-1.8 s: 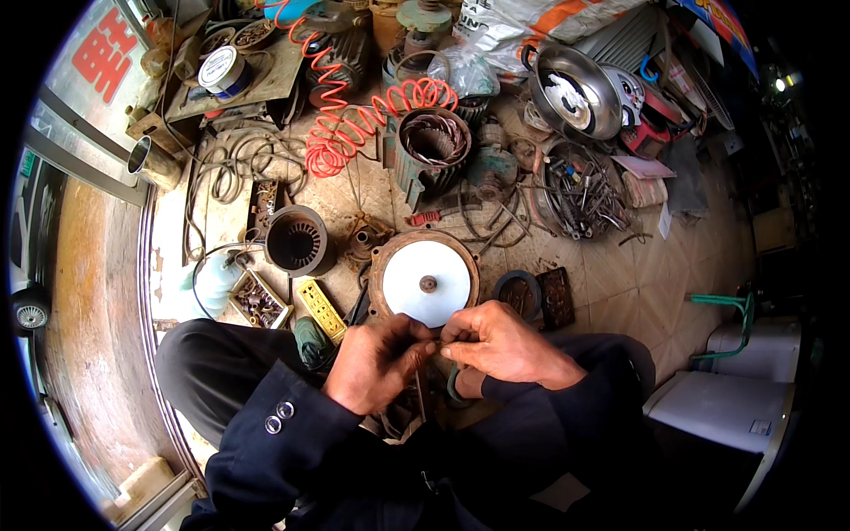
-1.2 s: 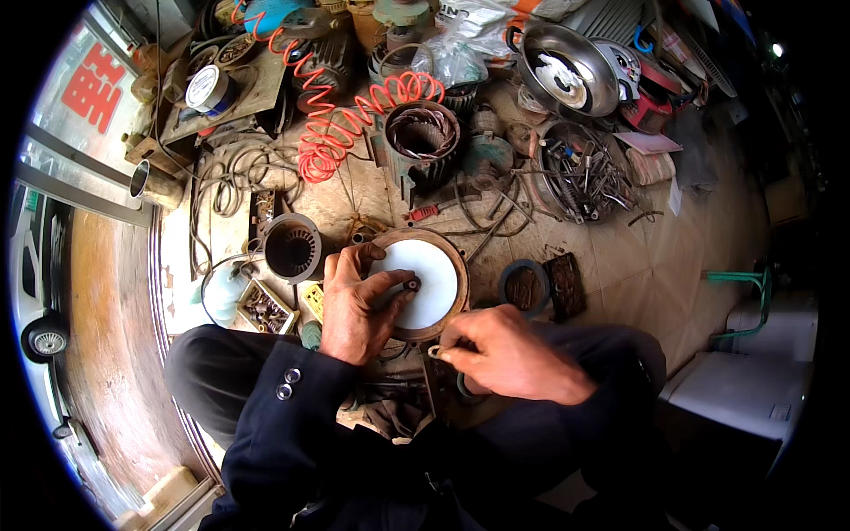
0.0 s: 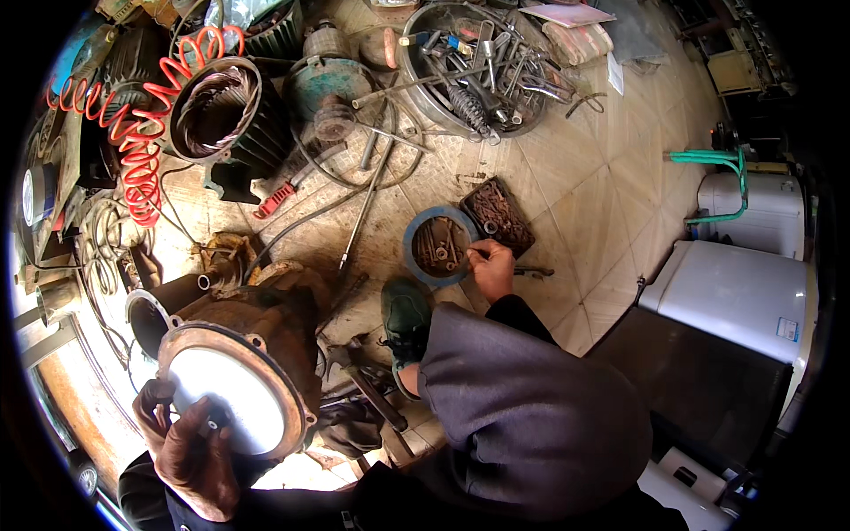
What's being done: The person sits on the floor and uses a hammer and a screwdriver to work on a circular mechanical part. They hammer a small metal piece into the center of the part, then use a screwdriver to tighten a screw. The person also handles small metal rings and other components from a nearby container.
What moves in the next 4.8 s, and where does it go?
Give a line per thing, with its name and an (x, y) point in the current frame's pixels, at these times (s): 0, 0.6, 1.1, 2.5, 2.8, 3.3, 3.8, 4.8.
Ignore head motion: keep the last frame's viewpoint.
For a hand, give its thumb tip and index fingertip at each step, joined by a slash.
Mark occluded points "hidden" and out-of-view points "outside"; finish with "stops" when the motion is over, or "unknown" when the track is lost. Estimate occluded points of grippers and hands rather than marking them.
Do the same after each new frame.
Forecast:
large metal washer: (441, 252) (441, 252) (441, 252) (457, 256) (461, 254) (475, 250) hidden hidden
left hand: (218, 432)/(205, 406) (202, 430)/(198, 408) (200, 425)/(195, 416) (192, 413)/(192, 423) (193, 414)/(195, 426) (194, 417)/(196, 430) (190, 418)/(188, 430) (204, 423)/(180, 417)
right hand: (468, 253)/(468, 251) (444, 268)/(459, 266) (478, 257)/(480, 257) (457, 261)/(464, 252) (464, 253)/(465, 253) (472, 249)/(473, 253) (448, 264)/(446, 253) (447, 275)/(438, 260)

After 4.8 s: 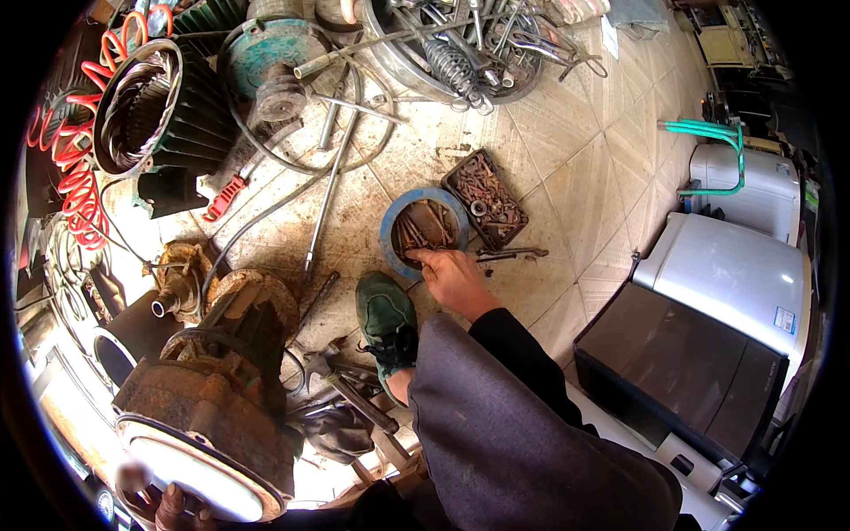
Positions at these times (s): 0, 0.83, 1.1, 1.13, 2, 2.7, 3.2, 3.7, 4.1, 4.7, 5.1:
left hand: (186, 486)/(162, 485) (197, 492)/(152, 475) (203, 501)/(152, 478) (206, 504)/(155, 480) (230, 458)/(175, 432) (231, 466)/(178, 441) stops
right hand: (429, 264)/(417, 247) (433, 246)/(432, 232) (418, 248)/(415, 234) (417, 248)/(414, 235) outside (204, 450)/(210, 426) (200, 445)/(200, 416) (216, 482)/(195, 439) (216, 488)/(189, 454) (222, 481)/(196, 465) (216, 478)/(197, 464)

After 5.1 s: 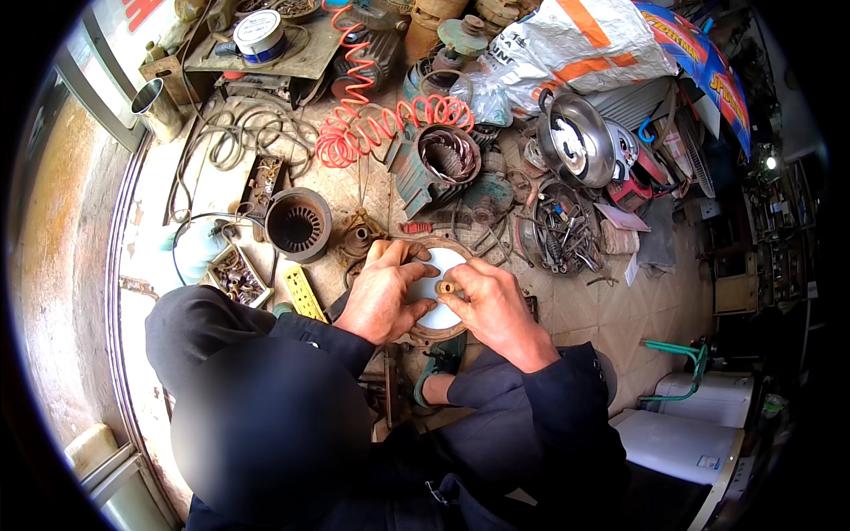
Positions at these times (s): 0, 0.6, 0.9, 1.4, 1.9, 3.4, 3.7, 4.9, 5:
left hand: (424, 307)/(431, 273) (423, 304)/(431, 270) (422, 305)/(431, 271) (422, 306)/(431, 271) (431, 302)/(434, 266) (426, 328)/(429, 245) (424, 326)/(430, 245) (415, 327)/(416, 247) (410, 323)/(413, 247)
right hand: (444, 296)/(450, 282) (447, 297)/(448, 280) (446, 295)/(445, 279) (446, 295)/(449, 277) (453, 296)/(457, 285) (437, 293)/(447, 284) (442, 293)/(453, 284) (442, 310)/(454, 279) (460, 321)/(471, 293)

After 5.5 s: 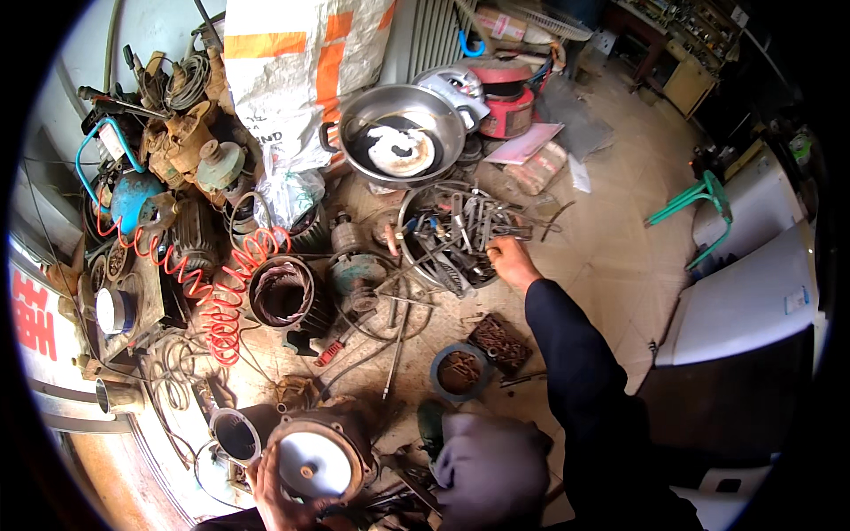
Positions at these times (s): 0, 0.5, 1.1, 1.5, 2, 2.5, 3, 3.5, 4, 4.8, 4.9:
three-way socket wrench: hidden (478, 246) (478, 230) (366, 395) (313, 512) (358, 479) (327, 467) (318, 463) (303, 462) (303, 478) (300, 475)
left hand: (329, 492)/(274, 449) (342, 505)/(272, 450) (344, 494)/(280, 442) (345, 474)/(287, 428) (346, 473)/(286, 428) (343, 474)/(293, 430) (347, 474)/(293, 428) (344, 474)/(293, 429) (349, 474)/(295, 429) (337, 471)/(299, 432) (332, 471)/(298, 433)
right hand: (491, 249)/(489, 248) (470, 251)/(476, 249) (469, 201)/(470, 217) (374, 368)/(354, 370) (330, 509)/(306, 522) (352, 499)/(388, 487) (299, 463)/(321, 458) (290, 458)/(308, 452) (292, 464)/(302, 452) (320, 486)/(306, 479) (324, 488)/(308, 479)

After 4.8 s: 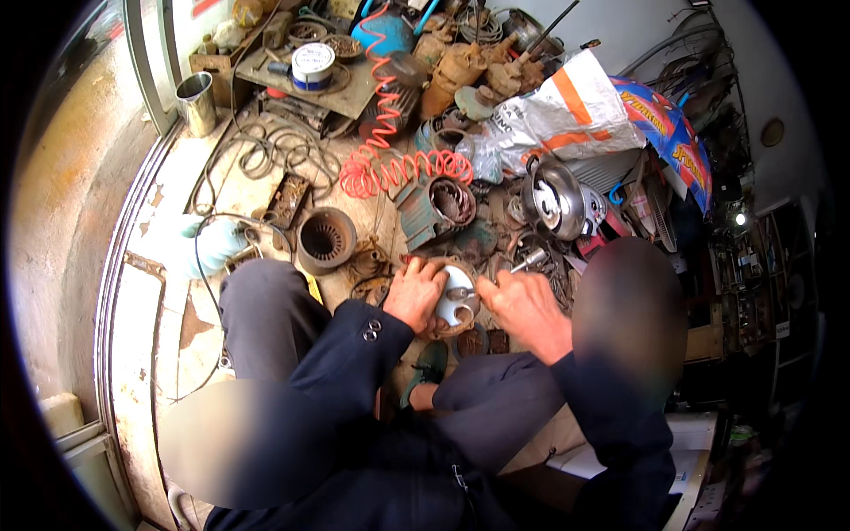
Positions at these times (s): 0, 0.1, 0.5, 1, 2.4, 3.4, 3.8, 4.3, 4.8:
three-way socket wrench: (489, 288) (487, 285) (486, 288) (484, 286) (485, 290) (496, 280) (472, 281) (486, 286) (484, 291)
left hand: (429, 318)/(444, 274) (427, 315)/(443, 273) (452, 324)/(454, 271) (453, 320)/(453, 266) (442, 317)/(454, 271) (457, 321)/(459, 269) (456, 321)/(458, 272) (455, 323)/(460, 273) (448, 320)/(452, 273)
right hand: (497, 299)/(491, 290) (495, 302)/(489, 291) (479, 301)/(479, 282) (465, 291)/(479, 287) (465, 295)/(478, 291) (482, 289)/(481, 289) (483, 289)/(481, 281) (485, 293)/(496, 301) (472, 308)/(475, 297)

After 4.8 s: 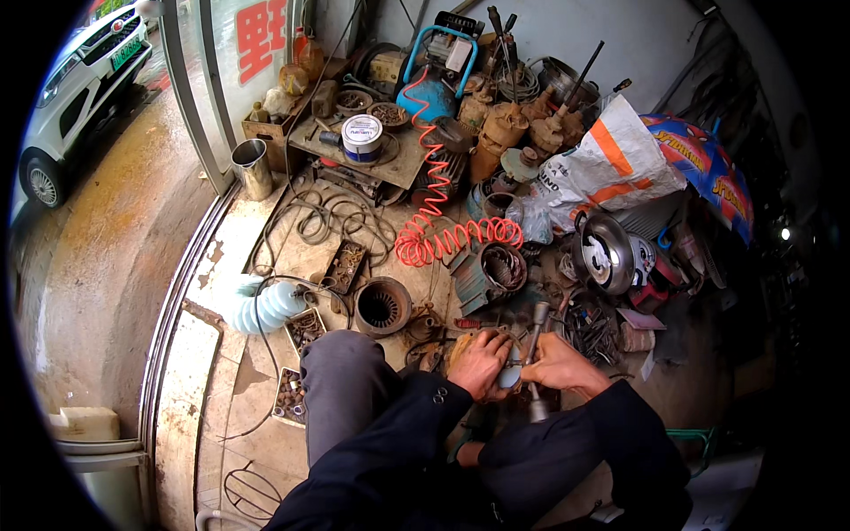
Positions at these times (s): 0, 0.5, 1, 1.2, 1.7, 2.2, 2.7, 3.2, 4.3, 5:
right hand: (518, 375)/(521, 365) (553, 358)/(553, 353) (522, 354)/(521, 365) (523, 359)/(522, 362) (525, 356)/(527, 349) (508, 361)/(520, 359) (536, 365)/(539, 357) (551, 344)/(560, 331) (533, 359)/(536, 356) (511, 352)/(513, 359)

